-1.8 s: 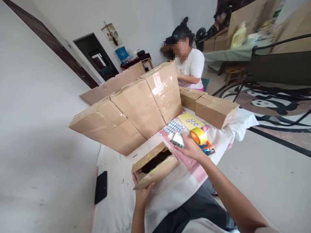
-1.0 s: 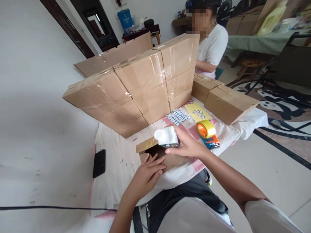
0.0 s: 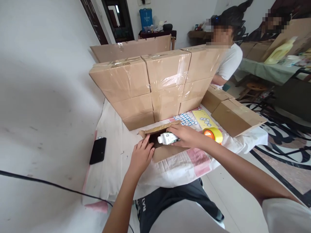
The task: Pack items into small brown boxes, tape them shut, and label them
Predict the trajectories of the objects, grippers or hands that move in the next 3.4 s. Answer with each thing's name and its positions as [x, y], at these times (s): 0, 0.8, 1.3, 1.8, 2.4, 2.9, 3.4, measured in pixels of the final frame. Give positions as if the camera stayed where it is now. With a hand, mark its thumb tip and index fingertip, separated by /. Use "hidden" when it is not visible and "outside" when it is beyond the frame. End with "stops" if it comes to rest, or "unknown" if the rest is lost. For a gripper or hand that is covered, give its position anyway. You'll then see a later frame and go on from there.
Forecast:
small brown cardboard box with taped flaps: [163, 142] [162, 143] [161, 142] [166, 143] [168, 145] [167, 147] [168, 157]
small white and dark drink carton: [168, 138] [161, 141] [162, 143] [164, 144] [164, 144] [164, 144] hidden
left hand: [153, 149]/[154, 144] [152, 152]/[153, 155] [152, 152]/[153, 155] [149, 155]/[150, 154] [145, 151]/[138, 140] [153, 159]/[148, 143] [150, 158]/[138, 151]
right hand: [173, 143]/[166, 134] [167, 140]/[162, 140] unknown

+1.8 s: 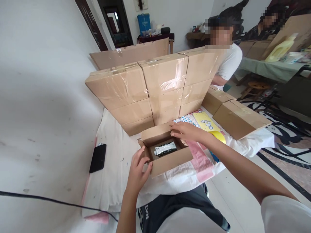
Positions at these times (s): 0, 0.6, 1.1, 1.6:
small brown cardboard box with taped flaps: [166, 150] [168, 151] [168, 154] [169, 164]
left hand: [148, 163]/[149, 162] [145, 158]/[137, 148] [153, 167]/[148, 149] [150, 166]/[138, 158]
right hand: [173, 134]/[171, 133] [177, 131]/[173, 129] [183, 130]/[176, 129] [189, 145]/[185, 144]

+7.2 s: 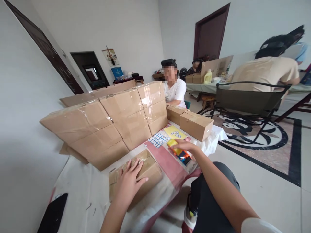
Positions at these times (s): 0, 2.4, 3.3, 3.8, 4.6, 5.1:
small brown cardboard box with taped flaps: [137, 177] [137, 175] [137, 175] [137, 175] [125, 180] [130, 177]
orange and blue tape dispenser with yellow tape: [179, 151] [170, 153] [175, 148] stops
strip of clear tape: hidden hidden [141, 169] [148, 167] [117, 175] [123, 175]
left hand: [143, 176]/[142, 162] [171, 174]/[170, 182] [146, 166]/[139, 158] [154, 175]/[143, 166] [113, 185]/[113, 175] [130, 188]/[132, 185]
right hand: [172, 146]/[174, 141] [179, 133]/[176, 142] [169, 140]/[172, 139] [150, 165]/[152, 169] [120, 171]/[122, 170] [130, 172]/[131, 164]

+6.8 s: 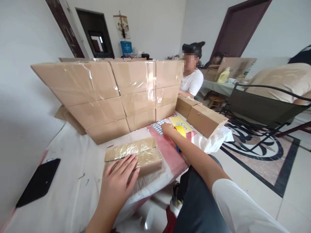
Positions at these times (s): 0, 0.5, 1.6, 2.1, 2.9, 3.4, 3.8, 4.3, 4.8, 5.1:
sheet of blue-bordered labels: [159, 127] [160, 128] [168, 127] [160, 128] stops
small white label sticker: hidden hidden [117, 130] [120, 141] [127, 163] [162, 137] [160, 156] hidden hidden hidden
left hand: [137, 169]/[139, 159] [137, 169]/[139, 158] [116, 131]/[115, 132] [89, 158]/[90, 169] [122, 165]/[124, 169] [121, 153]/[107, 144] [121, 152]/[110, 144] stops
right hand: [160, 131]/[162, 128] [159, 128]/[160, 126] [169, 121]/[166, 120] [156, 123]/[158, 122] [137, 163]/[133, 156] [167, 136]/[166, 139] [161, 155]/[160, 157] [159, 155]/[158, 154] [162, 162]/[155, 156] [162, 162]/[156, 161]

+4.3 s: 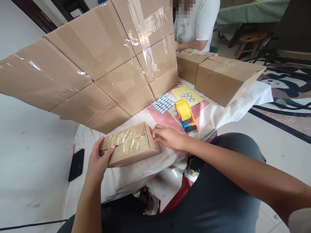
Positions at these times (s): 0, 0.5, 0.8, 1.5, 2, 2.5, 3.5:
small brown cardboard box with taped flaps: [130, 146] [130, 145] [129, 146] [133, 146] [131, 147] [131, 150] [275, 141]
left hand: [113, 143]/[104, 137] [114, 143]/[105, 137] [114, 143]/[105, 137] [114, 144]/[106, 137] [114, 143]/[107, 137] [112, 144]/[108, 136] [123, 145]/[127, 140]
right hand: [156, 139]/[154, 138] [158, 148]/[150, 142] [156, 149]/[150, 148] unknown

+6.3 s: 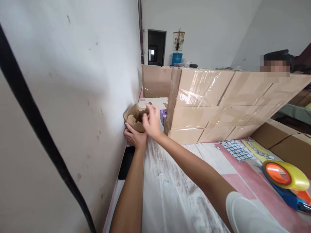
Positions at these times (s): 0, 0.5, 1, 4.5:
purple tissue pack: [163, 116] [163, 113] [161, 118] outside
right hand: [146, 116]/[147, 106] [156, 114]/[160, 113] [154, 121]/[161, 117] outside

